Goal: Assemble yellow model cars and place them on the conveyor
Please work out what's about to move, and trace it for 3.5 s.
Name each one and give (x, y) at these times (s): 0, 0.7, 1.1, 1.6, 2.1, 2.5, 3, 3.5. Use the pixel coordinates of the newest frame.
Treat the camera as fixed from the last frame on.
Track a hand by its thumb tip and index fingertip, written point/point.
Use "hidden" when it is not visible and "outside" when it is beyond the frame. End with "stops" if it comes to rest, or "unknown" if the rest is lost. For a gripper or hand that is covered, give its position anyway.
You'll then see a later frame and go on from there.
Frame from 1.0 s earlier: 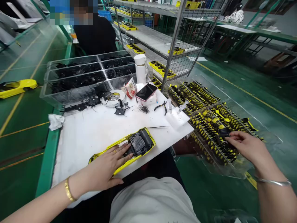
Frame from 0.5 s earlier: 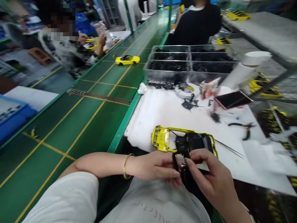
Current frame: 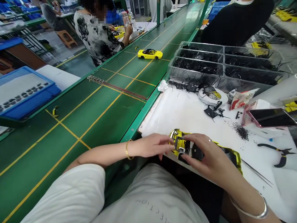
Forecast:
yellow model car body: (204, 154) (204, 153) (205, 152) (205, 152) (201, 158) stops
black plastic car part: (182, 147) (178, 142) (176, 144) (178, 151) (184, 171) stops
left hand: (178, 147)/(173, 148) (177, 137)/(173, 142) (176, 139)/(172, 144) (174, 152)/(168, 156) (183, 157)/(178, 159) (183, 157)/(178, 160) (184, 158)/(178, 159) (181, 157)/(178, 160)
right hand: (185, 153)/(183, 139) (180, 148)/(183, 142) (178, 149)/(179, 143) (189, 168)/(181, 158) (193, 173)/(191, 186) (193, 175)/(191, 188) (192, 175)/(190, 191) (193, 175)/(191, 191)

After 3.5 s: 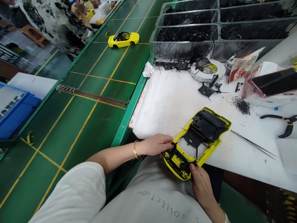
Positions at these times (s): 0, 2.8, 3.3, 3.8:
yellow model car body: (197, 143) (62, 127) stops
yellow model car body: (123, 40) (123, 40) (121, 43) (119, 90)
left hand: (176, 146)/(173, 149) (137, 49)/(137, 52) (121, 51)/(123, 58) (124, 93)/(116, 100)

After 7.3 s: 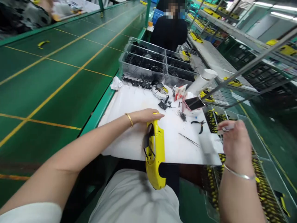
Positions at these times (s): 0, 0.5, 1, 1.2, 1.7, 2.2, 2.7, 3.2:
yellow model car body: (155, 152) (158, 154) (158, 150) (159, 146) (160, 144) (160, 143) (160, 144) (159, 148)
metal tweezers: (189, 140) (189, 139) (204, 139) (203, 139) (203, 139) (202, 139) (201, 139) (202, 128)
left hand: (165, 117)/(158, 120) (174, 118)/(166, 121) (173, 115)/(166, 122) (172, 115)/(166, 122) (172, 115)/(166, 122) (172, 115)/(165, 121) (172, 115)/(166, 122) (177, 115)/(173, 118)

